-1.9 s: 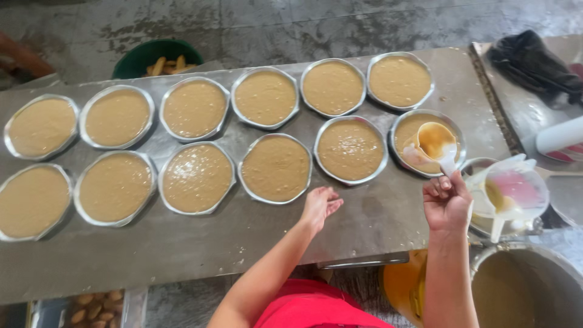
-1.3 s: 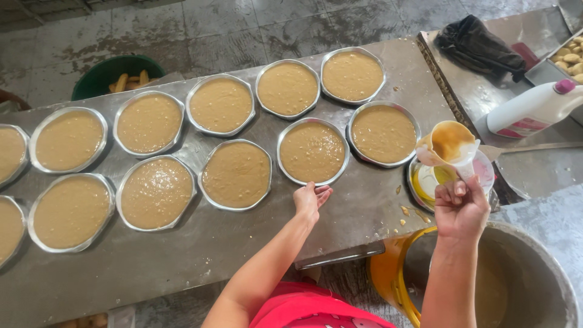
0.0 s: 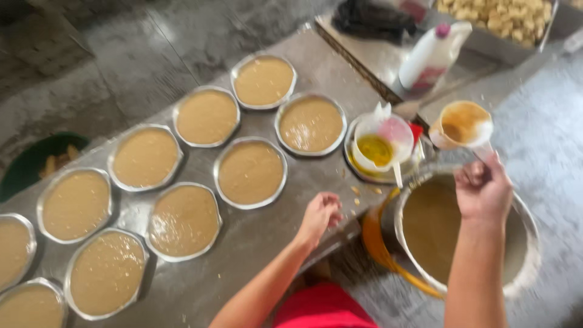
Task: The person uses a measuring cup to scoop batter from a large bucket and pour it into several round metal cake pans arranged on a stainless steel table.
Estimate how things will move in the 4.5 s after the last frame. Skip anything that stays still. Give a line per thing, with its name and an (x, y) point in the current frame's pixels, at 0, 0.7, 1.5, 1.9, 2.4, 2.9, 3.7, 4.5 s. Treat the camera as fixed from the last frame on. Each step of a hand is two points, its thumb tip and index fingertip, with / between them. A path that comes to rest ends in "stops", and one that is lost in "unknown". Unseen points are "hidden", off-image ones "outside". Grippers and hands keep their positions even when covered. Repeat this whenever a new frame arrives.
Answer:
small white measuring cup: (462, 126) (408, 79) (395, 87) (369, 106) (370, 111) (366, 107) (378, 78) (372, 98)
clear measuring pitcher with oil: (382, 142) (400, 133) (391, 135) (390, 137) (384, 140) stops
left hand: (335, 206)/(337, 198) (434, 166)/(440, 155) (373, 134)/(373, 118) (374, 132)/(368, 120) (324, 157)/(312, 157) (328, 160)/(317, 156) (347, 161)/(336, 154) (361, 138)/(358, 139)
right hand: (494, 154)/(488, 158) (437, 87)/(434, 90) (424, 88)/(417, 91) (407, 112)/(394, 108) (406, 113)/(392, 108) (400, 102)/(394, 99) (413, 73)/(407, 74) (399, 82)/(393, 82)

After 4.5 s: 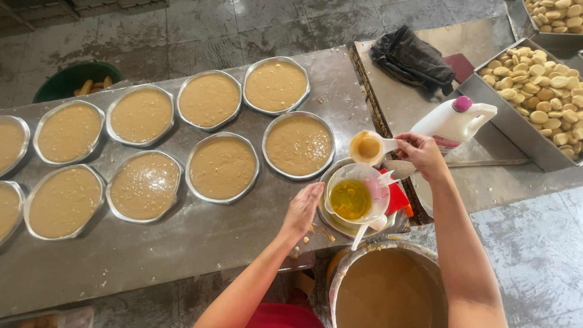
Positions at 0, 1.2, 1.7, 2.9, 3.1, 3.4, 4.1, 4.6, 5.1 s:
white jug with magenta cap: (450, 125) (450, 125) (443, 117) outside outside outside outside outside outside
left hand: (321, 187)/(324, 186) (305, 223)/(311, 224) (328, 260)/(328, 254) outside outside outside outside outside outside
right hand: (400, 142)/(395, 139) (493, 136)/(503, 139) (472, 111)/(474, 117) outside outside outside outside outside outside

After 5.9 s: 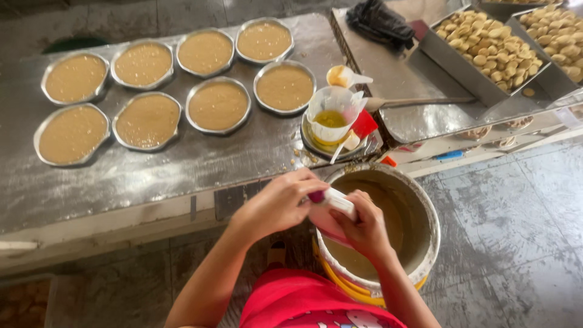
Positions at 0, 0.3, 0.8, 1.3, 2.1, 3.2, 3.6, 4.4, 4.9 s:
white jug with magenta cap: (332, 213) (281, 220) (275, 233) (283, 234) (280, 226) (289, 217) (286, 215) (298, 189) (399, 41)
left hand: (308, 202)/(328, 187) (258, 212)/(275, 200) (250, 224)/(268, 215) (259, 220)/(270, 217) (261, 219)/(279, 207) (290, 204)/(292, 190) (286, 198)/(276, 194) (288, 179)/(284, 168) (246, 122)/(243, 104)
right hand: (333, 212)/(341, 206) (282, 225)/(288, 220) (275, 236)/(282, 227) (282, 229)/(290, 226) (281, 234)/(290, 222) (287, 226)/(295, 219) (285, 221)/(295, 215) (297, 200)/(306, 188) (420, 17)/(425, 20)

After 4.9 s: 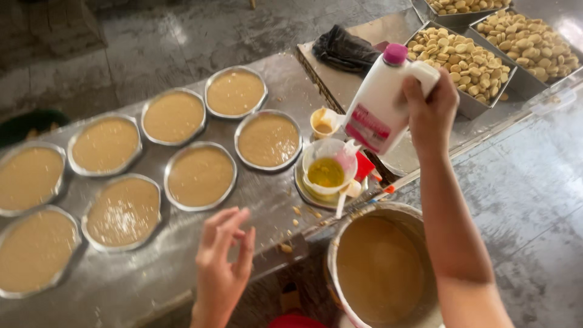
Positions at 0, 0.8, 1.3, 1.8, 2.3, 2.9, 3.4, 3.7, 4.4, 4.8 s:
white jug with magenta cap: (386, 100) (360, 89) stops
left hand: (250, 232)/(244, 214) (335, 265)/(343, 252) outside outside outside outside outside outside outside outside
right hand: (406, 79)/(410, 80) (398, 197)/(407, 183) outside outside outside outside outside outside outside outside

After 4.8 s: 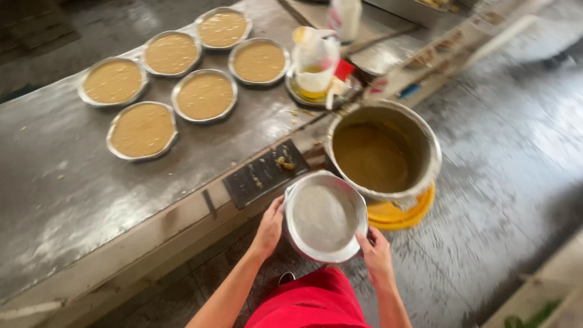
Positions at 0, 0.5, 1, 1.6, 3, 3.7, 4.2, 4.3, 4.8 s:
small white measuring cup: (302, 36) (302, 36) (309, 36) outside (345, 155) (388, 93) (359, 91) (366, 92) (339, 102)
round metal cake pan: (325, 217) (257, 130) (262, 116) (255, 96) (278, 129) (329, 118) (337, 115) (336, 116) (329, 122)
left hand: (283, 204)/(290, 196) (230, 145)/(226, 141) (232, 123)/(225, 125) (230, 116)/(222, 107) (254, 143)/(251, 134) (303, 132)/(299, 118) (304, 130)/(303, 113) (302, 131)/(304, 114) (295, 136)/(300, 123)
right hand: (358, 234)/(357, 226) (292, 122)/(290, 116) (330, 23)/(332, 15) outside (364, 154)/(361, 160) (419, 100)/(411, 107) (377, 117)/(372, 103) (375, 119)/(373, 103) (356, 128)/(351, 115)

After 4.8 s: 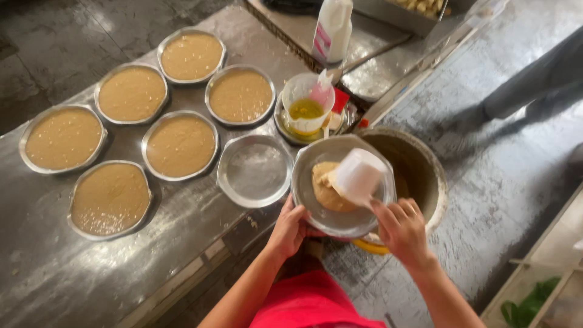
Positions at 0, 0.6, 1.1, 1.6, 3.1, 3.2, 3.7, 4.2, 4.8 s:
small white measuring cup: (358, 176) (370, 149) (367, 140) (376, 129) (351, 189) (361, 182) (423, 130) (450, 116) (370, 151)
round metal cake pan: (343, 187) (337, 182) (340, 173) (340, 172) (292, 189) (293, 189) (306, 180) (309, 179) (357, 169)
left hand: (307, 210)/(307, 184) (308, 210)/(302, 182) (317, 203)/(310, 179) (321, 206)/(311, 181) (279, 226)/(271, 205) (279, 225)/(272, 205) (290, 215)/(282, 193) (293, 213)/(283, 191) (331, 198)/(324, 172)
right hand: (383, 211)/(378, 201) (400, 167)/(398, 171) (404, 147)/(407, 157) (413, 134)/(419, 146) (376, 184)/(379, 187) (386, 178)/(391, 184) (461, 130)/(466, 138) (501, 113)/(505, 128) (400, 165)/(398, 161)

